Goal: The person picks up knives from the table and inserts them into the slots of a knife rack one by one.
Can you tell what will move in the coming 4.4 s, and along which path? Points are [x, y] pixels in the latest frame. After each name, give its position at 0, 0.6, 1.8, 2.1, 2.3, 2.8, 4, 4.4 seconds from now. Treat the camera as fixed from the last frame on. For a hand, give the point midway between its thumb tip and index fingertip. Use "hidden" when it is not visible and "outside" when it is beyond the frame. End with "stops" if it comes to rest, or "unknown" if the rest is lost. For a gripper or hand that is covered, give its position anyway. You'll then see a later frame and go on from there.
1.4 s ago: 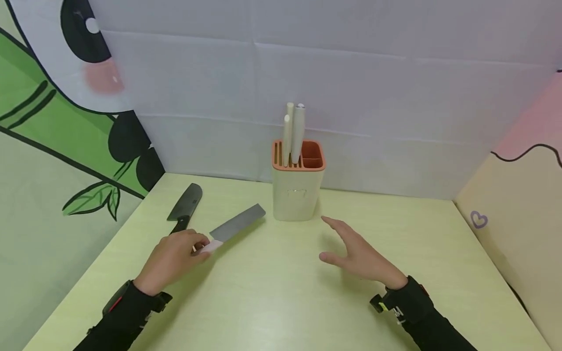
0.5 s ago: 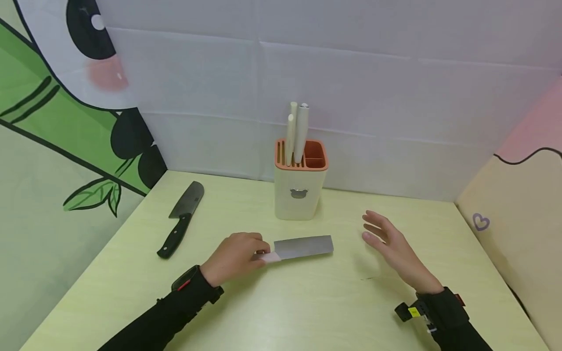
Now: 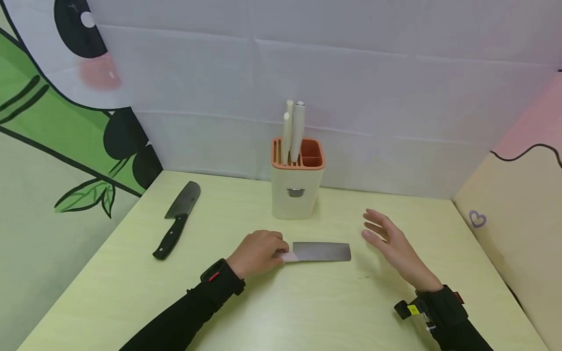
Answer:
cleaver with pale pink handle: [305, 253] [304, 253] [298, 253] [298, 253] [299, 254] [298, 254] [302, 228] [305, 212]
left hand: [275, 259] [276, 259] [253, 205] [245, 201] [245, 200] [244, 199] [241, 195] [246, 196]
right hand: [357, 222] [356, 222] [273, 251] [265, 256] [265, 257] [265, 254] [276, 222] [289, 199]

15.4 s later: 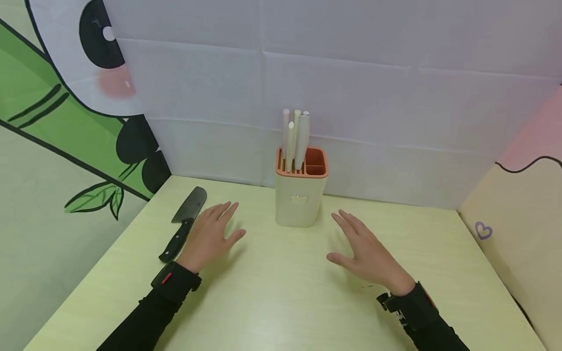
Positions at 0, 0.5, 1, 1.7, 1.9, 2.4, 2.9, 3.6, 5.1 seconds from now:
knife with black handle: [186, 220] [186, 220] [176, 223] [176, 222] [182, 221] [198, 229] [233, 249] [293, 254] [308, 255]
left hand: [231, 218] [190, 217] [173, 232] [169, 235] [170, 234] [182, 245] [211, 266] [266, 264] [284, 251]
right hand: [322, 235] [306, 241] [284, 254] [282, 258] [290, 252] [310, 244] [331, 238] [349, 230] [345, 233]

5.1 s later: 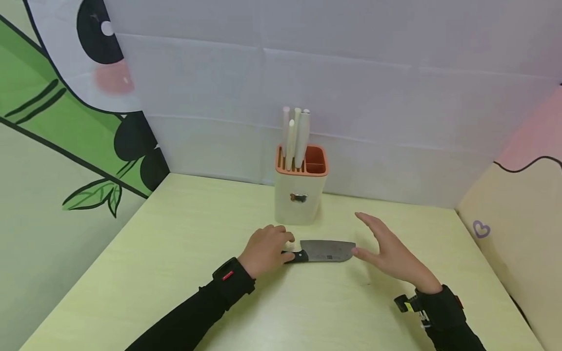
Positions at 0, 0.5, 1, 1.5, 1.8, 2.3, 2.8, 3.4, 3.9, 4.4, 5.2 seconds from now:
knife with black handle: [308, 253] [306, 254] [306, 254] [305, 254] [306, 253] [310, 241] [317, 209] [316, 204] [314, 204] stops
left hand: [284, 248] [267, 202] [254, 196] [252, 196] unknown
right hand: [345, 231] [308, 241] [277, 257] [275, 257] [276, 257] [281, 242] [300, 208] [305, 194] stops

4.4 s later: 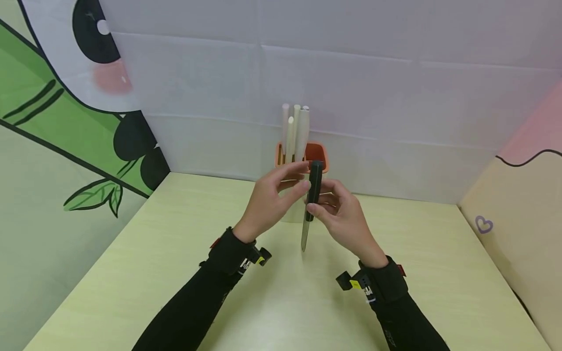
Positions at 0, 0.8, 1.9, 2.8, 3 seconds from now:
knife with black handle: [311, 208] [309, 208] [298, 203] [283, 187] [278, 169]
left hand: [299, 176] [310, 174] [300, 167] [286, 145] [278, 123]
right hand: [301, 195] [300, 196] [314, 174] [299, 186] [298, 186]

